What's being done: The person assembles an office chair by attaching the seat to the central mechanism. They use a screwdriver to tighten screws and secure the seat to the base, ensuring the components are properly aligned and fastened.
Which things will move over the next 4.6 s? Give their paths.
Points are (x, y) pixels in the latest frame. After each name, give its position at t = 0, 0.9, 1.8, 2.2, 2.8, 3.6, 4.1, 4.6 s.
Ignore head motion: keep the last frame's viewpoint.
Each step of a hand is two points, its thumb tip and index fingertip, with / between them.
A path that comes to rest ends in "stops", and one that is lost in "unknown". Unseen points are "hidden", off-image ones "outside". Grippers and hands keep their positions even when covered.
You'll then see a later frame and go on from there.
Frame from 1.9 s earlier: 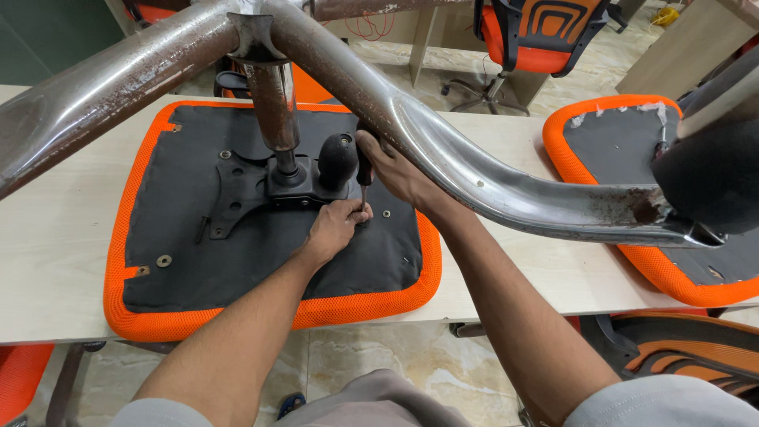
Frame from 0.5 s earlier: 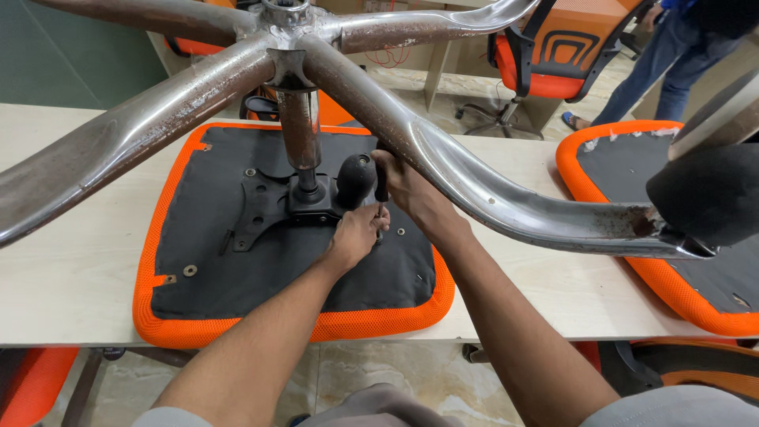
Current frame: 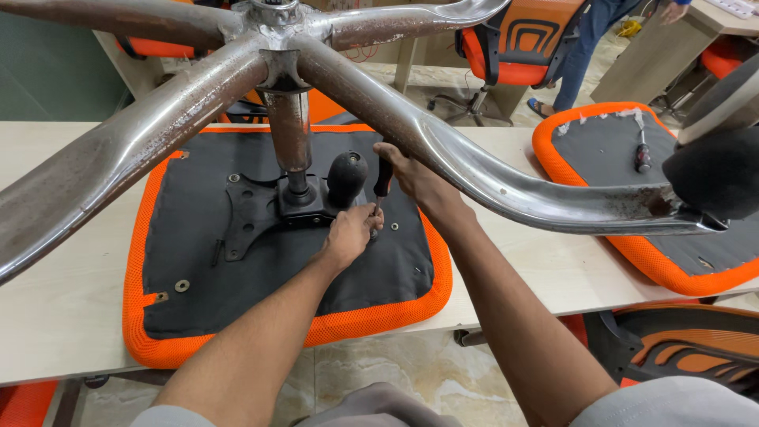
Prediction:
right hand: (376, 143)/(384, 150) (368, 135)/(365, 132) (381, 147)/(391, 162) (375, 151)/(386, 157) (378, 146)/(387, 158) (360, 147)/(369, 153) (355, 147)/(364, 150) (369, 152)/(361, 166)

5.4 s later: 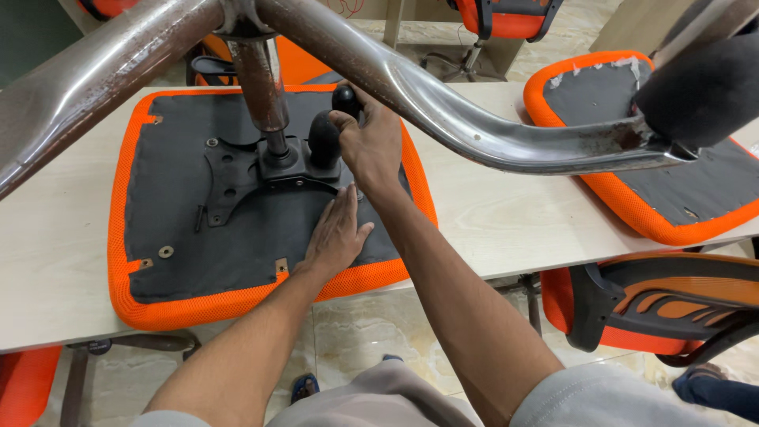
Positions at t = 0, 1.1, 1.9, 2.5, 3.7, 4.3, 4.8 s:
black-handled screwdriver: (345, 107) (359, 144) (358, 174) (348, 229) (341, 226) stops
flat metal washer: (166, 251) (166, 251) (166, 251) hidden hidden (224, 228) (230, 227)
black bolt: (198, 218) (198, 218) (198, 218) (198, 218) (198, 218) (250, 244) (245, 215)
left hand: (370, 226)/(349, 186) (365, 226)/(348, 189) (341, 247)/(345, 231) (186, 260)/(162, 246) (188, 241)/(186, 243) (219, 226)/(217, 228) (229, 230)/(223, 226)
right hand: (329, 113)/(342, 84) (357, 114)/(362, 106) (354, 162)/(370, 134) (392, 206)/(395, 205) (246, 257)/(225, 246) (258, 241)/(259, 235) (243, 208)/(244, 202)

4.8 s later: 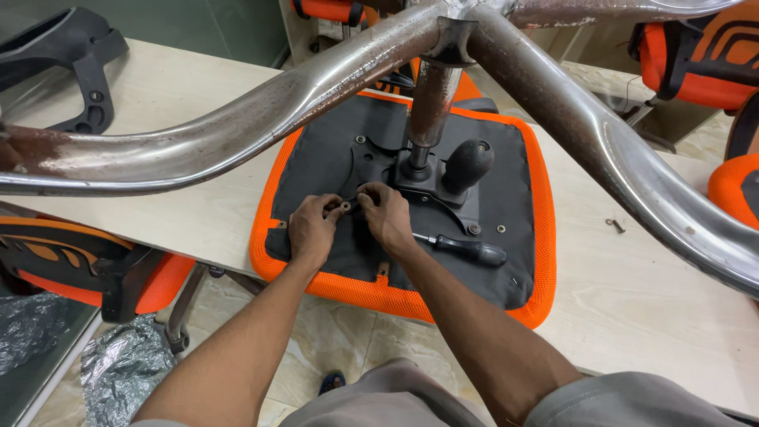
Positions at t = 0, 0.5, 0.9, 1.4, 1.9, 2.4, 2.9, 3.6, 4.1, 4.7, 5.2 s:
right hand: (362, 193)/(363, 189) (354, 195)/(355, 194) (346, 195)/(355, 196) (342, 199)/(353, 190) (342, 196)/(353, 194) (334, 199)/(351, 189) (341, 199)/(345, 190) (339, 197)/(346, 192) (343, 197)/(349, 194) stops

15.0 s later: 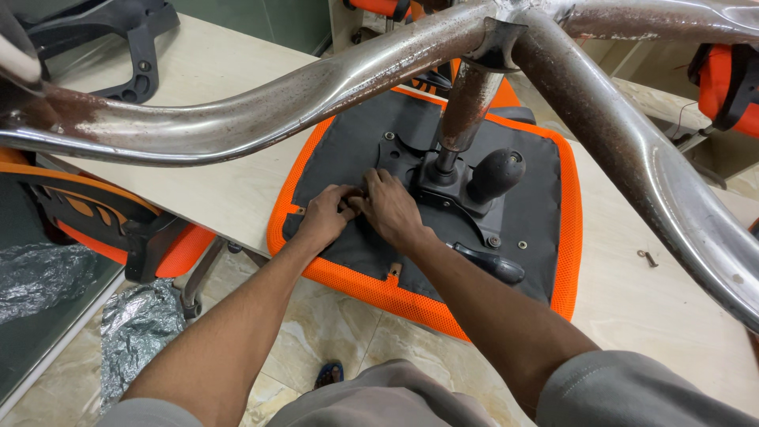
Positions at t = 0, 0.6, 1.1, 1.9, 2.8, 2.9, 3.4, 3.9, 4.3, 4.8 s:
black-handled screwdriver: (464, 250) (464, 250) (464, 250) (464, 250) (464, 250) (464, 250) (464, 250) (464, 250) (448, 243) (423, 253)
left hand: (357, 214)/(357, 191) (357, 213)/(356, 192) (356, 214)/(356, 192) (358, 215)/(357, 192) (358, 214)/(357, 192) (357, 215)/(357, 192) (357, 212)/(356, 191) (358, 214)/(358, 194) (361, 208)/(354, 196) (381, 228)/(384, 200)
right hand: (358, 198)/(366, 186) (361, 196)/(366, 191) (358, 195)/(371, 193) (357, 201)/(372, 193) (359, 199)/(365, 194) (358, 199)/(370, 198) (356, 200)/(364, 192) (361, 201)/(369, 195) (428, 255)/(448, 232) (410, 244)/(419, 228)

